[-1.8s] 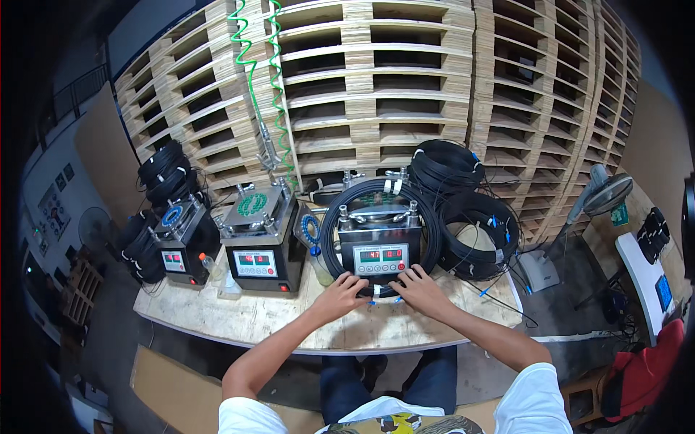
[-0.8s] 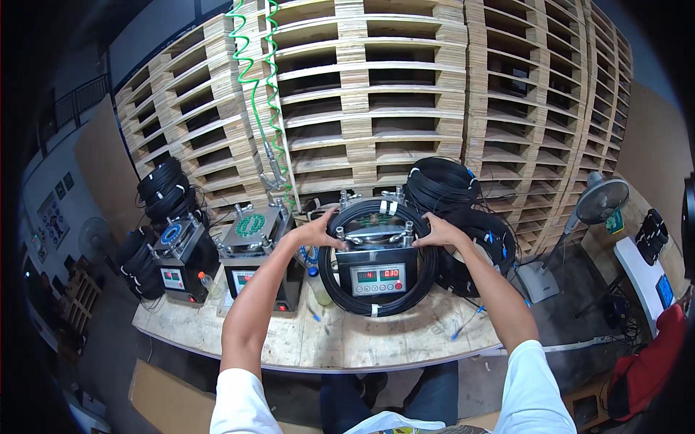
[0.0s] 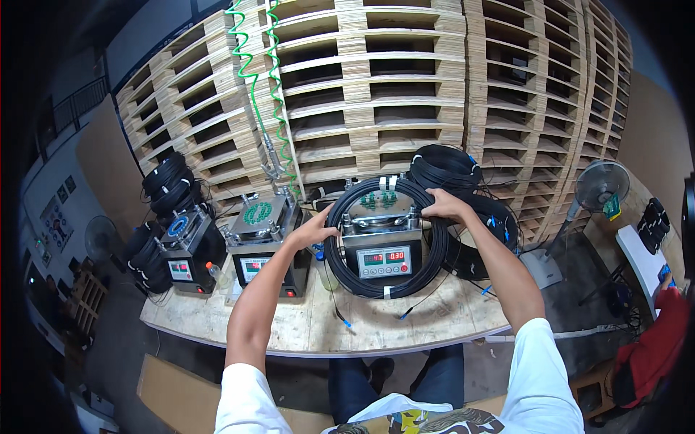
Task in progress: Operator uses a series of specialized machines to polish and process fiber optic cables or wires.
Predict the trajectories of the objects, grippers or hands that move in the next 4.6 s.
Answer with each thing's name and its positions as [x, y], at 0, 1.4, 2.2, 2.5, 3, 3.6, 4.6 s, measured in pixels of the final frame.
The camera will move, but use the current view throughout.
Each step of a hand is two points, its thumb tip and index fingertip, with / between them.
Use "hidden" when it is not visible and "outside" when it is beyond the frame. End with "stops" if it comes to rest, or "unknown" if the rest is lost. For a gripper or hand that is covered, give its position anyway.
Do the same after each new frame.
coiled black fiber cable with blue connectors: [386, 237] [387, 357] [391, 345] stops
square metal fixture plate with green sockets: [378, 203] [378, 203] [378, 203] [378, 203] [373, 199] [366, 170] [345, 172]
left hand: [337, 237]/[335, 206] [331, 360]/[337, 357] [330, 359]/[350, 350] [322, 366]/[353, 351] [355, 206]/[350, 201] [346, 192]/[345, 185] [341, 206]/[337, 210]
right hand: [423, 217]/[424, 194] [434, 379]/[421, 377] [441, 376]/[421, 368] [436, 375]/[417, 365] [401, 191]/[404, 199] [389, 154]/[392, 164] [360, 153]/[359, 155]

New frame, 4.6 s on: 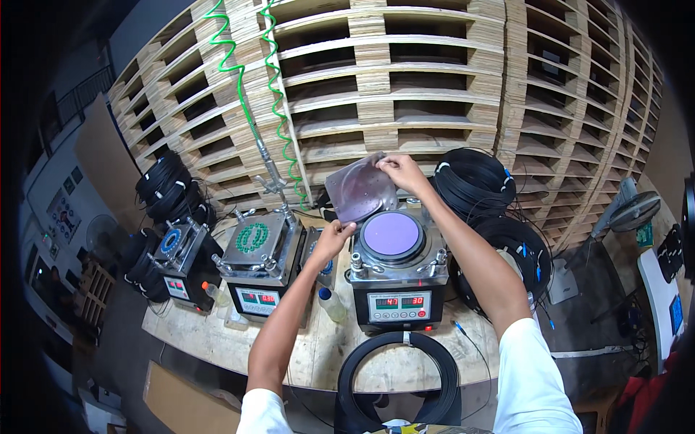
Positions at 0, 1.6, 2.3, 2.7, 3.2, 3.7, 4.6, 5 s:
metal spray gun on green hose: [273, 177] [390, 192] [430, 228] [437, 223] [416, 215] [400, 221] [406, 193] [419, 176]
left hand: [356, 228]/[350, 231] [365, 193]/[384, 184] [352, 229]/[354, 219] [349, 230]/[353, 219] [350, 231]/[353, 217] [351, 226]/[347, 217] [361, 225]/[350, 213] [348, 223]/[333, 212]
right hand: [381, 165]/[380, 166] [379, 195]/[370, 189] [418, 237]/[408, 232] [420, 233]/[410, 231] [401, 221]/[394, 218] [386, 228]/[378, 225] [394, 193]/[390, 193] [408, 184]/[400, 180]

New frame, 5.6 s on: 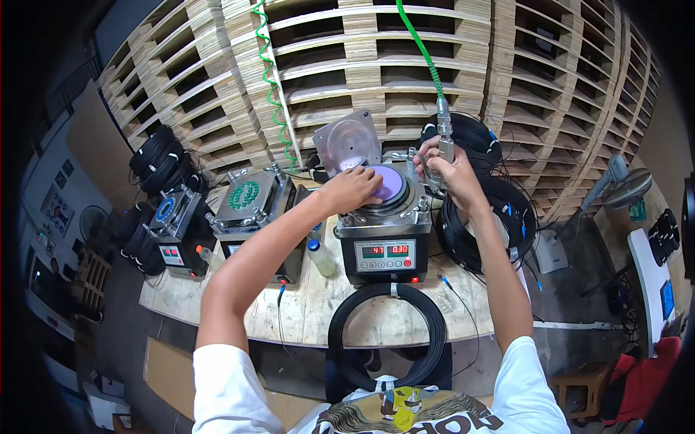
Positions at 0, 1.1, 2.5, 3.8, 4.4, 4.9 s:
metal spray gun on green hose: [445, 150] [422, 172] [419, 146] [312, 132] [254, 123] [248, 139]
round purple polishing pad: [382, 183] [357, 159] [362, 161] [372, 185] stops
left hand: [379, 202]/[377, 184] [355, 179]/[354, 165] [354, 177]/[354, 165] [327, 108]/[335, 108] [260, 110]/[259, 105] [254, 124]/[250, 115]
right hand: [428, 163]/[420, 155] [403, 184]/[398, 177] [410, 158]/[405, 155] [361, 163]/[356, 160] [422, 178]/[412, 169] [418, 182]/[406, 171]

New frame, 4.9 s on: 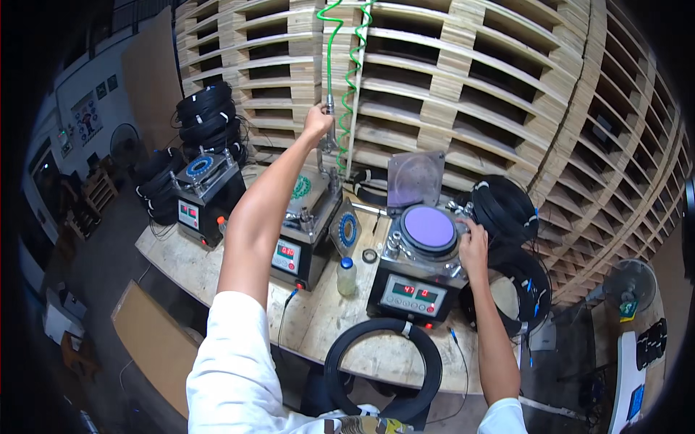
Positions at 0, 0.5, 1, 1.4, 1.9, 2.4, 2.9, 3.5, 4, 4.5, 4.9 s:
metal spray gun on green hose: [330, 132] [351, 141] stops
clear plastic bottle with blue cap: [346, 277] [348, 272] [372, 264] [461, 240] [466, 234] [443, 203] [435, 213] [465, 230] [442, 201] [347, 255] [347, 271]
left hand: [331, 118]/[329, 107] [345, 269]/[344, 241] [367, 270]/[369, 246] [421, 223]/[423, 206] [395, 196]/[393, 195] [401, 199]/[400, 197] [394, 196]/[393, 195] [395, 196]/[394, 193] [439, 192]/[429, 168] [356, 261]/[340, 243] [356, 267]/[340, 245]
right hand: [468, 235]/[461, 221] [471, 227]/[465, 214] [458, 234]/[464, 215] [448, 247]/[461, 215] [463, 252]/[456, 221] [447, 214]/[436, 194] [440, 227]/[432, 208] [458, 237]/[455, 216] [445, 206]/[448, 188] [469, 223]/[462, 213] [472, 227]/[464, 218]

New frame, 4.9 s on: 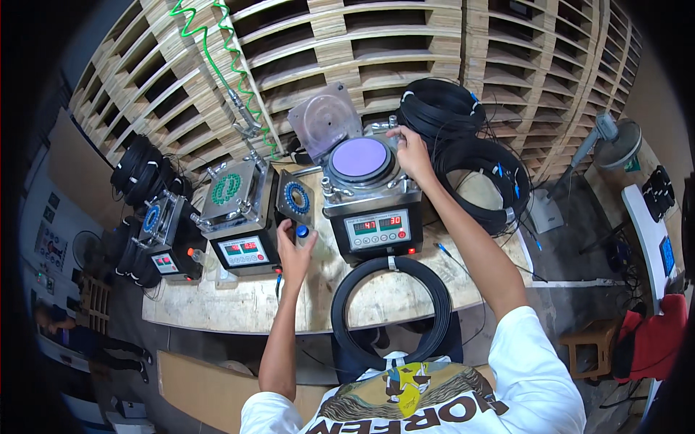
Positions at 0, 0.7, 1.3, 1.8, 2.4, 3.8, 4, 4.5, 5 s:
square metal fixture plate with green sockets: [326, 120] [332, 117] [361, 120] [361, 139] [363, 150] stops
left hand: [313, 232]/[289, 220] [322, 140]/[321, 136] [325, 125]/[327, 125] [331, 148]/[334, 141] [335, 158]/[329, 148] [292, 262]/[288, 263] [282, 292]/[272, 292] [312, 297]/[312, 295] [337, 272]/[333, 270]
right hand: [403, 140]/[391, 135] [378, 121]/[376, 119] [393, 112]/[388, 105] [389, 135]/[386, 127] [389, 149]/[389, 141] [443, 211]/[441, 207] [456, 255]/[457, 252] [440, 268]/[443, 264] [431, 267]/[435, 265]

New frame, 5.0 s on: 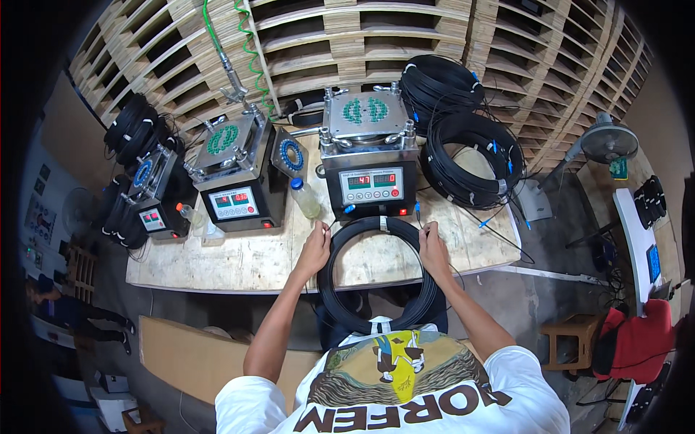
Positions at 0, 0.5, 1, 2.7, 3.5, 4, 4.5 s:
coiled black fiber cable with blue connectors: [379, 276] [384, 280] [312, 245] [159, 183] [201, 180] [197, 170] [203, 170]
left hand: [328, 231]/[325, 229] [328, 239]/[326, 238] [249, 219]/[250, 218] [150, 157]/[155, 148] [213, 107]/[218, 101] [217, 123]/[219, 119] [216, 128]/[219, 124]
right hand: [423, 232]/[427, 230] [432, 231]/[435, 230] [384, 183]/[388, 179] [265, 98]/[257, 85] [237, 83]/[238, 83] [239, 114]/[241, 110] [245, 125]/[250, 120]

